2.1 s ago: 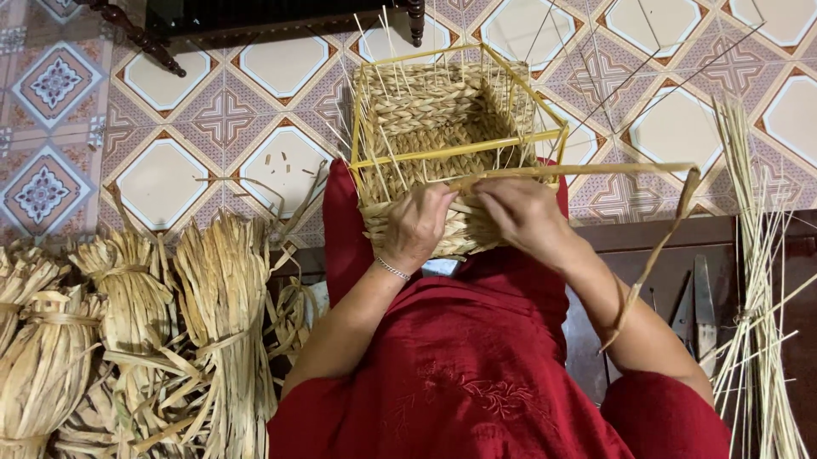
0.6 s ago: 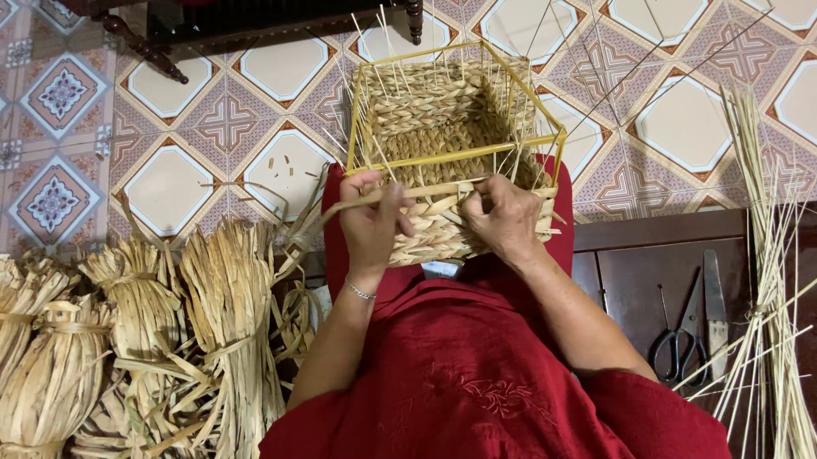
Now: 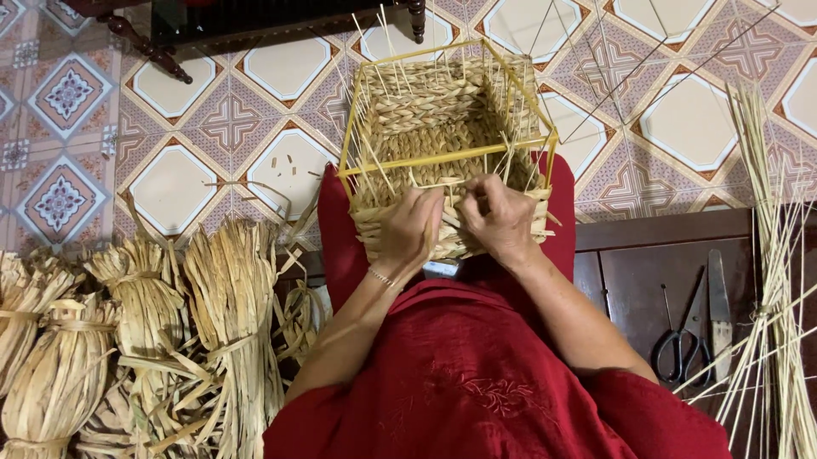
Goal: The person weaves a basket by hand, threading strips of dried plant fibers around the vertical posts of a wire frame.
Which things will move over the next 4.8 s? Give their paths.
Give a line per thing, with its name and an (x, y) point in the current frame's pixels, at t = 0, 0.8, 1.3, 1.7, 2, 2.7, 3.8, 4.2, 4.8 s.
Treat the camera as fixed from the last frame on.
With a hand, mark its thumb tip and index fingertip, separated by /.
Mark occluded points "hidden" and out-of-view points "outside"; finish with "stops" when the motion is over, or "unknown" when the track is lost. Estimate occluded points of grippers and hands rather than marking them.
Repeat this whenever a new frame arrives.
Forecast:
woven basket with yellow wire frame: (447, 150) (442, 149) (442, 150) (447, 153) (446, 149) (444, 146) (439, 152) (440, 149) (429, 160)
dried fiber strip: (426, 229) (341, 290) (327, 286) (399, 297) (381, 226) (390, 197) (531, 227) (531, 199) (520, 203)
left hand: (445, 200)/(440, 189) (431, 216)/(432, 195) (437, 199)/(436, 190) (435, 200)/(435, 192) (431, 202)/(423, 195) (425, 196)/(420, 187) (438, 209)/(437, 203) (417, 205)/(440, 196) (262, 265)/(261, 259)
right hand: (474, 180)/(476, 184) (463, 200)/(462, 197) (456, 211)/(457, 206) (481, 208)/(463, 205) (477, 228)/(494, 212) (540, 225)/(538, 218) (587, 242)/(605, 243) (621, 201)/(633, 205) (518, 213)/(523, 207)

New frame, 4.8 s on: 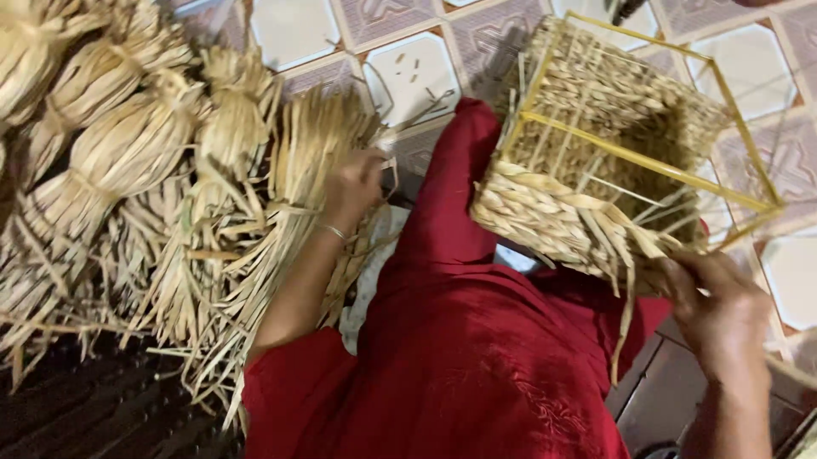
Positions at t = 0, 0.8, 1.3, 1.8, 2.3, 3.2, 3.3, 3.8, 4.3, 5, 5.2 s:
woven basket with yellow wire frame: (613, 159) (617, 161) (650, 171) (659, 165) (677, 171) (682, 178) (692, 180) (671, 176) (670, 174) (675, 171) (702, 178)
dried fiber strip: (677, 255) (692, 280) (721, 285) (762, 303) (800, 341) (795, 343) (814, 347) (705, 333) (680, 339) (699, 284) (762, 288)
dried fiber strip: (389, 138) (382, 150) (613, 302) outside (754, 317) (774, 358) (788, 366) (650, 331) (740, 338) (686, 303) outside
left hand: (377, 160)/(380, 154) (367, 176)/(366, 175) (519, 249)/(525, 233) (589, 231)/(617, 226) (587, 241)/(597, 236) (606, 229)/(642, 212) (611, 237)/(648, 214) (629, 240)/(636, 226) (611, 235)/(607, 235) (634, 222)/(665, 211) (639, 246)/(685, 226)
right hand: (668, 263)/(676, 260) (643, 262)/(653, 258) (803, 283)/(766, 271) outside (625, 222)/(643, 230) (680, 269)/(704, 248) (683, 273)/(707, 246) (678, 236)/(682, 243) (658, 236)/(683, 250) (670, 305)/(698, 281) (722, 293)/(749, 285)

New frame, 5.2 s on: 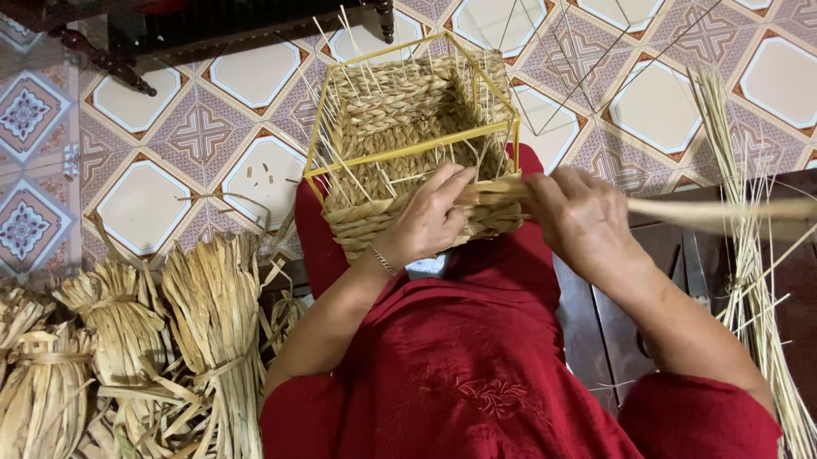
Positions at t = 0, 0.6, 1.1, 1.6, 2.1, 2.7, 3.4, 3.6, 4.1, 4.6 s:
woven basket with yellow wire frame: (412, 147) (415, 148) (417, 147) (419, 145) (425, 143) (420, 147) (407, 149) (407, 147) (381, 166) (384, 163)
dried fiber strip: (511, 191) (514, 227) (532, 244) (603, 225) (579, 205) (559, 233) (530, 216) (516, 211) (487, 230) (487, 230)
dried fiber strip: (645, 208) (524, 169) (601, 191) (605, 209) (627, 206) (574, 232) (557, 231) (542, 231) (509, 266) (509, 266)
long dried fiber strip: hidden hidden hidden hidden hidden hidden hidden hidden (223, 317) (211, 302)
left hand: (459, 203)/(474, 168) (470, 195)/(479, 166) (465, 188)/(462, 184) (464, 171)/(478, 155) (460, 201)/(493, 170) (487, 192)/(492, 168) (475, 169)/(470, 160) (372, 190)/(371, 183) (244, 297)/(225, 295) (229, 290)/(228, 288)
right hand: (521, 202)/(528, 186) (516, 166)/(516, 166) (487, 184)/(516, 176) (510, 210)/(515, 187) (523, 198)/(528, 187) (530, 172)/(534, 164) (501, 174)/(515, 177) (504, 171)/(516, 175) (493, 173)/(504, 180) (500, 177)/(509, 174)

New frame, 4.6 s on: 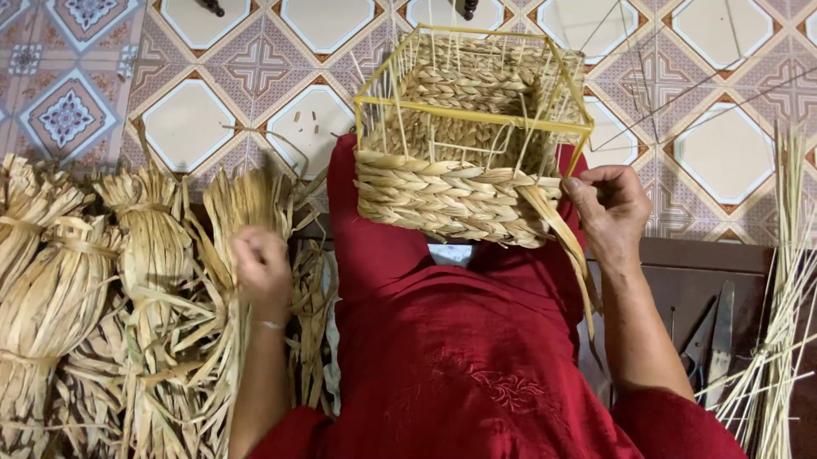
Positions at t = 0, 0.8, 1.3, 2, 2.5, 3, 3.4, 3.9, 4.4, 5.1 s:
woven basket with yellow wire frame: (466, 140) (465, 142) (468, 138) (465, 139) (478, 136) (473, 139) (465, 142) (465, 140) (455, 142) (412, 121)
dried fiber strip: (562, 232) (577, 260) (577, 259) (564, 255) hidden hidden hidden hidden hidden hidden
dried fiber strip: (581, 274) (599, 282) (603, 284) (597, 287) (690, 266) (709, 288) (687, 279) (693, 294) (663, 293) (516, 261)
long dried fiber strip: (255, 242) (628, 236) (692, 208) (676, 231) (702, 260) (718, 158) (674, 220) (545, 145) (535, 152) (522, 138)
left hand: (274, 235)/(273, 233) (499, 207)/(502, 180) (519, 204)/(518, 199) (531, 183)/(529, 176) (541, 192)/(566, 167) (544, 175)/(540, 164) (547, 200)/(543, 191) (553, 182)/(552, 174) (554, 178)/(538, 193) (396, 110)/(390, 132)
right hand: (573, 180)/(583, 179) outside (665, 193)/(685, 190) (548, 200)/(566, 185) (619, 195)/(604, 183) (594, 195)/(594, 173) (575, 163)/(572, 158) (594, 180)/(588, 161) (611, 172)/(603, 170) (596, 118)/(575, 131)

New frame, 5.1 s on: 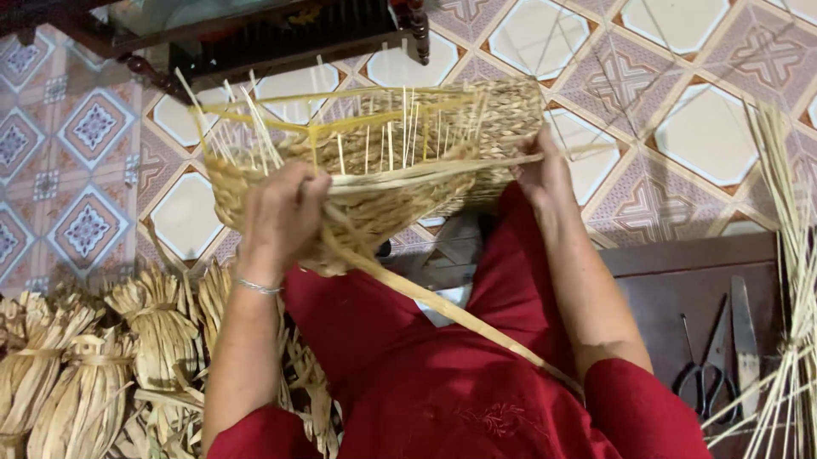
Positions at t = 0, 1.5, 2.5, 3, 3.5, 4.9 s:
woven basket with yellow wire frame: (357, 168) (438, 169) (424, 169) (429, 163) (436, 165) (440, 162)
dried fiber strip: (440, 305) (418, 288) (399, 262) (420, 262) (443, 253) (443, 249)
long dried fiber strip: (466, 164) (481, 186) (452, 196) (455, 225) (491, 249) (478, 226)
left hand: (321, 172)/(321, 191) (330, 198)/(331, 180) (336, 199)/(338, 189) (327, 196)/(316, 182) (351, 201)/(356, 198) (347, 220)/(342, 212)
right hand: (547, 127)/(531, 142) (502, 218)/(522, 183) (346, 242)/(337, 232) (367, 219)/(367, 216) (372, 225)/(376, 222) (374, 198)/(393, 187)

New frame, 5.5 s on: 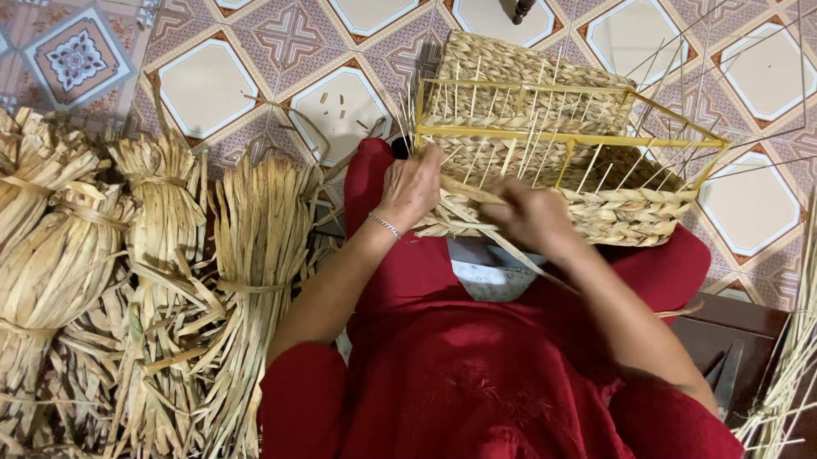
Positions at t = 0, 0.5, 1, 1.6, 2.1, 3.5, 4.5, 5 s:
dried fiber strip: (536, 268) (610, 231) (624, 240) (549, 263) (590, 243) (539, 269) (645, 252) (631, 234)
long dried fiber strip: (562, 242) (549, 247) (557, 263) (567, 281) (596, 247) (642, 201) hidden hidden
left hand: (427, 163)/(432, 162) (450, 163)/(458, 153) (447, 192)/(465, 178) (463, 188)/(460, 177) (462, 164)/(459, 155) (474, 191)/(472, 182) (477, 204)/(492, 179) (495, 193)/(493, 184)
right hand: (487, 210)/(494, 194) (502, 234)/(516, 212) (496, 183)/(499, 185) (487, 176)/(503, 174) (493, 186)/(501, 187) (492, 175)/(519, 179) (540, 188)/(531, 186) (524, 177)/(543, 177)

